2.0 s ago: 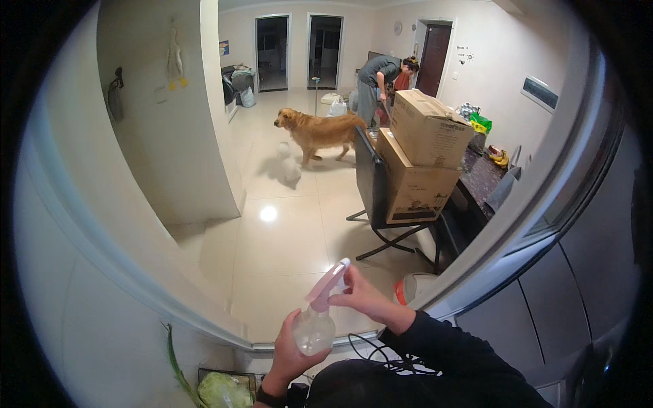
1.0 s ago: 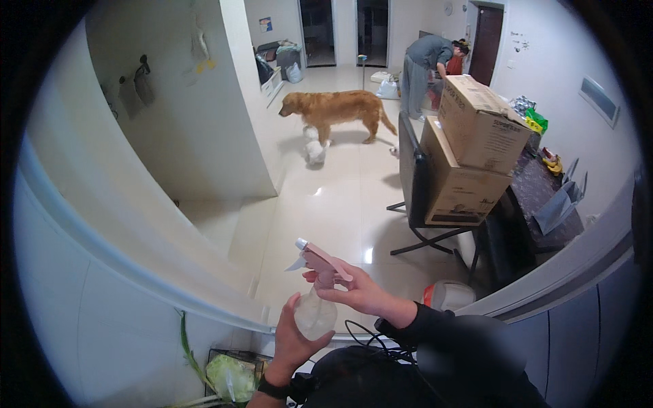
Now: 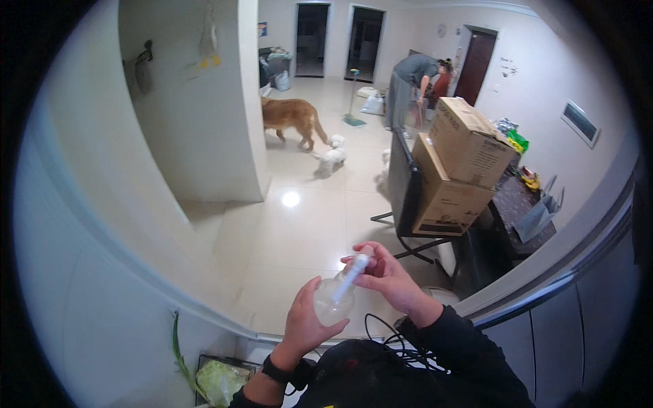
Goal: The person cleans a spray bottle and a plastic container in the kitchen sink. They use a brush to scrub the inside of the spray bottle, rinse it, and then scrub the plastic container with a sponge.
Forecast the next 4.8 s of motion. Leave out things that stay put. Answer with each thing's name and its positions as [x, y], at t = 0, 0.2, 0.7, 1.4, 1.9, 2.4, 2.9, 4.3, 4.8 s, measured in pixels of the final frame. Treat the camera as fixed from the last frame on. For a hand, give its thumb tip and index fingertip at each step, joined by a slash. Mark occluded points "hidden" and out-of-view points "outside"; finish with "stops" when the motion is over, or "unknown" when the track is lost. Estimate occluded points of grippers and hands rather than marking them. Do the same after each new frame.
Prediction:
clear plastic spray bottle body: [333, 301] [333, 299] [331, 295] [328, 284] [331, 299] [308, 368] outside hidden hidden
pink trigger spray head with tube: [353, 271] [360, 267] [362, 255] [392, 207] [402, 209] [401, 215] [378, 280] hidden hidden
left hand: [344, 320]/[316, 279] [343, 321]/[316, 279] [342, 315]/[313, 273] [340, 305]/[306, 263] [344, 320]/[307, 281] [331, 376]/[280, 368] outside unknown
right hand: [354, 280]/[353, 250] [352, 275]/[355, 252] [351, 268]/[355, 243] [370, 224]/[366, 189] [382, 228]/[370, 190] [383, 242]/[368, 205] [364, 312]/[341, 275] unknown

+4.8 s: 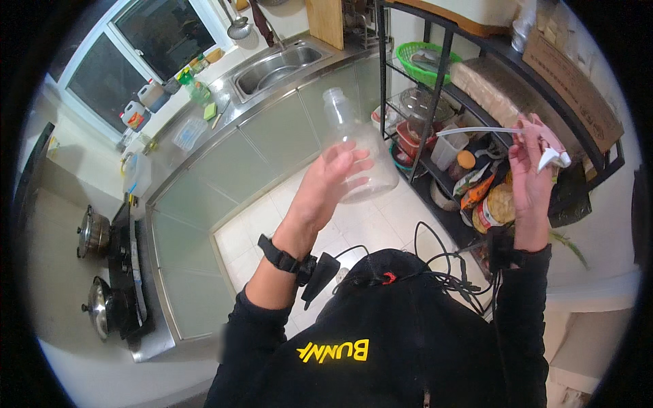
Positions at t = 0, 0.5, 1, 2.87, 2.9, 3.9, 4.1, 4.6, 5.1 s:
clear plastic spray bottle body: [358, 155] [266, 137] [263, 109] [225, 72] stops
pink trigger spray head with tube: [547, 143] [369, 53] [285, 60] [221, 44] [221, 44] [217, 41] [217, 40] [216, 41] [212, 44]
left hand: [349, 159]/[354, 141] [277, 159]/[253, 125] [268, 125]/[249, 99] [229, 76]/[222, 70] stops
right hand: [530, 133]/[531, 117] [348, 56]/[358, 45] [271, 71]/[274, 59] [222, 49]/[225, 48] [222, 48]/[225, 48] [214, 47]/[214, 49] stops

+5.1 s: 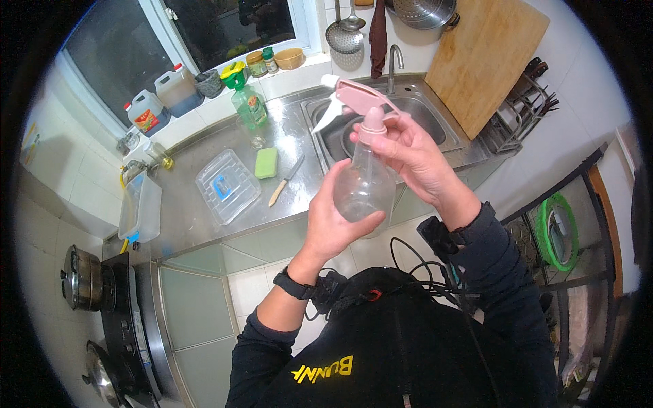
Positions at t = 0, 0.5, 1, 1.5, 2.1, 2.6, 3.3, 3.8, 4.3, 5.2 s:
clear plastic spray bottle body: [364, 186] [383, 194] [404, 172] [443, 143] [412, 135] [402, 98] [405, 86] [407, 91] [408, 92] [411, 95]
pink trigger spray head with tube: [363, 102] [385, 102] [412, 96] [464, 94] [430, 94] [425, 64] [433, 61] [435, 65] [439, 64] [444, 67]
small knife with wooden handle: [285, 182] [285, 182] [285, 182] [285, 182] [282, 187] [375, 102] [402, 73] [404, 78] [410, 76] [421, 81]
left hand: [380, 215]/[348, 165] [389, 216]/[372, 166] [419, 193]/[384, 147] [443, 154]/[418, 114] [276, 198]/[272, 199] [359, 125]/[360, 124] [401, 100]/[396, 88] [406, 106]/[401, 96] [409, 106]/[405, 98] [417, 112]/[414, 103]
right hand: [375, 139]/[363, 115] [385, 136]/[365, 128] [401, 122]/[394, 115] [455, 108]/[440, 99] [423, 100]/[415, 99] [419, 71]/[411, 67] [421, 68]/[417, 60] [423, 72]/[421, 63] [428, 71]/[426, 62] [432, 74]/[430, 65]

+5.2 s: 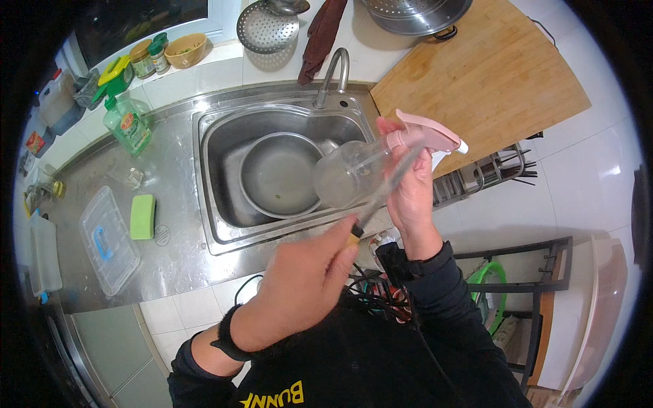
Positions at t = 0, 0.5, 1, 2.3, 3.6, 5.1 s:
clear plastic spray bottle body: [348, 173] [356, 173] [359, 174] [314, 198] [254, 160] [291, 210]
pink trigger spray head with tube: [428, 135] [431, 134] [418, 131] [349, 144] [292, 143] [335, 124]
small knife with wooden handle: [377, 202] [364, 192] [357, 190] [165, 232] stops
left hand: [347, 247]/[347, 214] [343, 244]/[342, 210] [338, 238]/[339, 207] [300, 207]/[295, 186] [258, 169]/[247, 147] [255, 198]/[302, 209]
right hand: [401, 146]/[401, 117] [404, 143]/[406, 116] [393, 143]/[397, 118] [358, 159]/[340, 157] [397, 179]/[388, 175] [332, 139]/[301, 135]

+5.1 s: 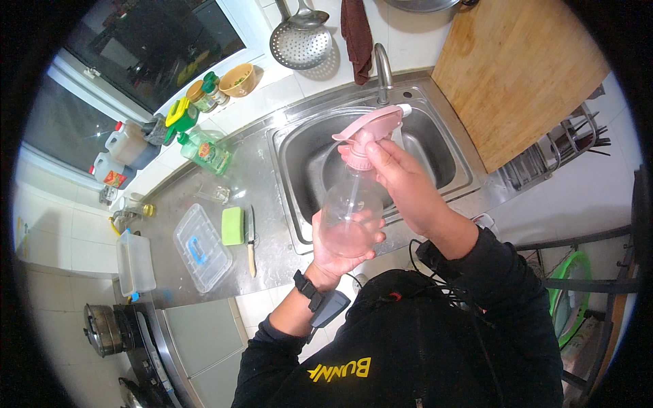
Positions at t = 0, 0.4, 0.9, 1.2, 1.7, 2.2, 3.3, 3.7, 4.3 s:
clear plastic spray bottle body: [351, 212] [353, 211] [342, 212] [336, 213] [347, 203] [354, 212] [363, 208] [368, 213] [351, 219]
pink trigger spray head with tube: [371, 128] [382, 127] [366, 126] [355, 129] [373, 118] [355, 118] [352, 142] stops
left hand: [324, 202]/[367, 209] [314, 207]/[358, 204] [309, 206]/[352, 205] [303, 208]/[346, 207] [323, 227]/[324, 202] [338, 202]/[343, 174] [337, 161]/[350, 131] [334, 164]/[347, 139] [329, 175]/[339, 147]
right hand: [368, 143]/[345, 143] [375, 136]/[351, 139] [366, 138]/[337, 136] [351, 149]/[326, 138] [355, 143]/[351, 132] [358, 154]/[343, 126] [351, 176]/[347, 144] [351, 181]/[348, 150] [349, 179]/[342, 152]

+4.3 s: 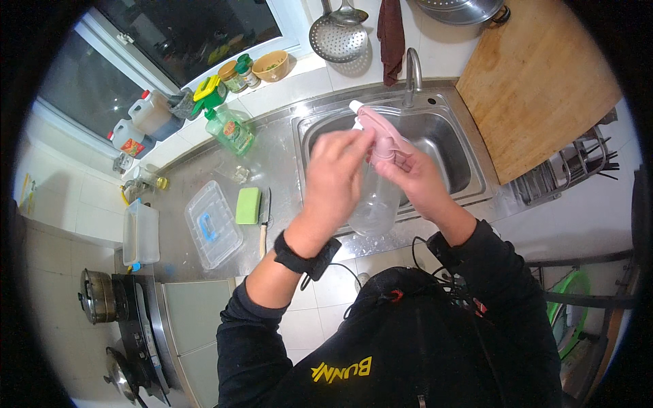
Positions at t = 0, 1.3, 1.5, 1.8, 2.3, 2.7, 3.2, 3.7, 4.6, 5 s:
clear plastic spray bottle body: [374, 204] [382, 204] [374, 184] [373, 195] [357, 210] [371, 186] [403, 166] [511, 194] stops
pink trigger spray head with tube: [382, 133] [391, 123] [399, 116] [367, 114] [380, 118] [409, 113] [441, 114] [538, 179] stops
left hand: [360, 159]/[374, 133] [372, 158]/[384, 133] [386, 183]/[366, 147] [381, 195]/[367, 161] [327, 194]/[377, 176] [345, 182]/[372, 167] [336, 184]/[347, 190] [283, 225]/[282, 220] [289, 244]/[290, 241] [252, 216]/[243, 208]
right hand: [377, 165]/[372, 141] [385, 157]/[378, 138] [388, 150]/[385, 132] [384, 149]/[384, 131] [405, 125]/[394, 124] [408, 117]/[401, 117] [443, 122]/[435, 115] [534, 181]/[536, 177] [524, 222]/[526, 220] [500, 210]/[505, 224]

